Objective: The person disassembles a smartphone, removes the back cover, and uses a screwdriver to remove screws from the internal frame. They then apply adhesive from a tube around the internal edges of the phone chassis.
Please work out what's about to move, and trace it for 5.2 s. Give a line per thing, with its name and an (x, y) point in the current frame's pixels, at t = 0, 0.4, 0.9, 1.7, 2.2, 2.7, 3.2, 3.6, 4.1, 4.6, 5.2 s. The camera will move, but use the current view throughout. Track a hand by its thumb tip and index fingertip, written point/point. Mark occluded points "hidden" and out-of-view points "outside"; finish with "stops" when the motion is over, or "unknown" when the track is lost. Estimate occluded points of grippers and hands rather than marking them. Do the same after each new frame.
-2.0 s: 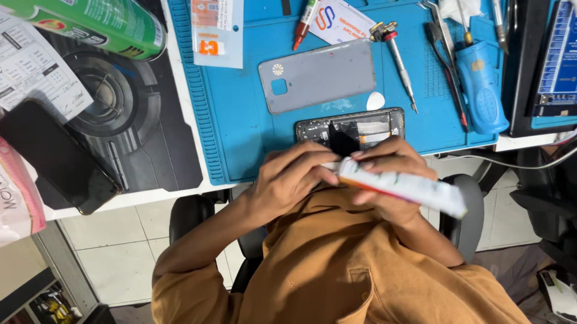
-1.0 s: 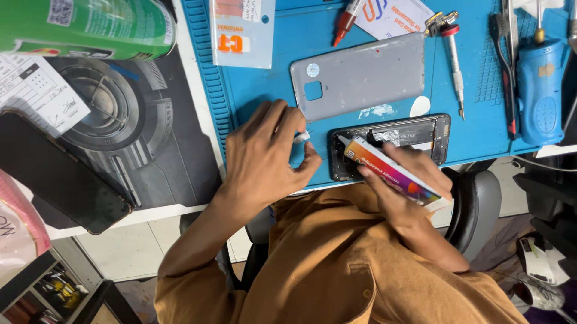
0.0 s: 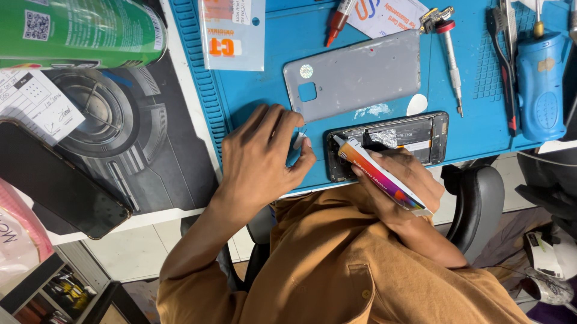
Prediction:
colorful adhesive tube: (380, 176) (383, 176) (388, 175) (397, 176) (404, 175) (409, 176) (415, 176) (420, 175) (426, 175) (424, 178) (439, 177)
right hand: (357, 163)/(377, 155) (358, 161)/(389, 171) (363, 160)/(377, 162) (372, 158)/(393, 156) (382, 156)/(401, 150) (386, 157)/(407, 151) (392, 157)/(412, 152) (398, 156)/(416, 151) (409, 151)/(418, 150) (399, 165)/(400, 155) (421, 156)/(430, 152)

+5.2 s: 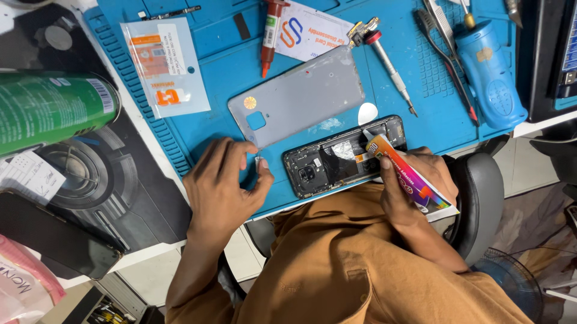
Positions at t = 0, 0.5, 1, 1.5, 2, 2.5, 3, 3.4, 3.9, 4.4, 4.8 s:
colorful adhesive tube: (408, 176) (413, 171) (422, 177) (428, 178) (433, 176) (441, 177) (443, 185) (443, 193) (443, 206) (441, 215) (440, 220)
left hand: (258, 161)/(250, 156) (270, 162)/(247, 155) (308, 208)/(288, 151) (301, 211)/(285, 146) stops
right hand: (387, 157)/(395, 152) (389, 153)/(403, 150) (395, 156)/(409, 154) (401, 155)/(416, 154) (407, 152)/(421, 151) (417, 152)/(429, 152) (417, 161)/(429, 160) (417, 167)/(431, 168) (418, 178)/(426, 185) (415, 192)/(413, 187) (413, 198)/(412, 194)

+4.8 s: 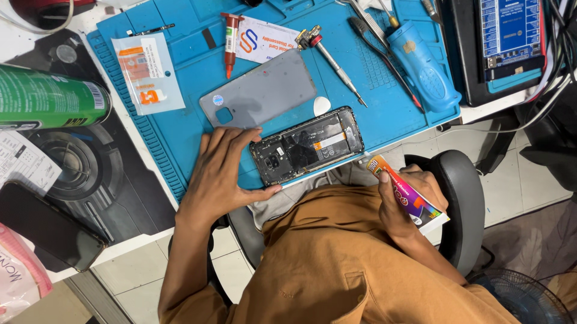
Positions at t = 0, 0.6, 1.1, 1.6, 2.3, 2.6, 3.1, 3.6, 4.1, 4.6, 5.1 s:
colorful adhesive tube: (407, 193) (404, 195) (315, 182) (301, 181) (295, 184) (300, 185) (310, 186) (313, 194) (318, 200) (323, 203) (325, 204)
left hand: (276, 192)/(256, 130) (279, 192)/(258, 131) (273, 204)/(237, 124) (279, 203)/(233, 125) (279, 200)/(231, 124) (278, 198)/(231, 124) (279, 199)/(233, 124) (277, 199)/(234, 124) (277, 199)/(235, 124) (275, 198)/(238, 125) (269, 200)/(268, 160)
right hand: (380, 175)/(379, 172) (374, 178)/(382, 179) (293, 175)/(296, 160) (282, 172)/(284, 165) (269, 171)/(275, 162) (273, 171)/(279, 164) (286, 179)/(292, 172) (290, 188)/(296, 180) (293, 190)/(300, 183) (298, 193)/(307, 184) (299, 197)/(309, 187)

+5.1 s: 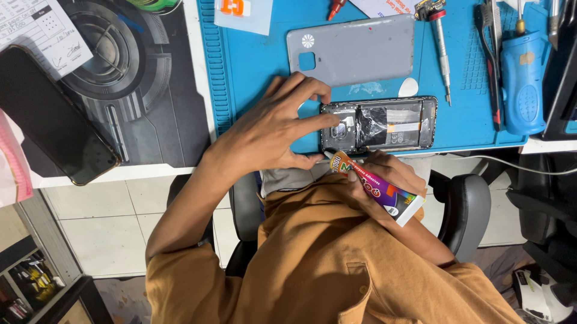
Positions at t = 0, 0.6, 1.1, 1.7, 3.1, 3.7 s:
colorful adhesive tube: (375, 186) (378, 188) (383, 190) (392, 189) (413, 190) (424, 188)
left hand: (311, 166)/(334, 123) (311, 157)/(333, 127) (311, 155)/(332, 128) stops
right hand: (349, 171)/(363, 164) (351, 175)/(362, 167) (355, 176)/(368, 169) (368, 174)/(378, 172) (389, 170)/(386, 175) (405, 169)/(408, 173)

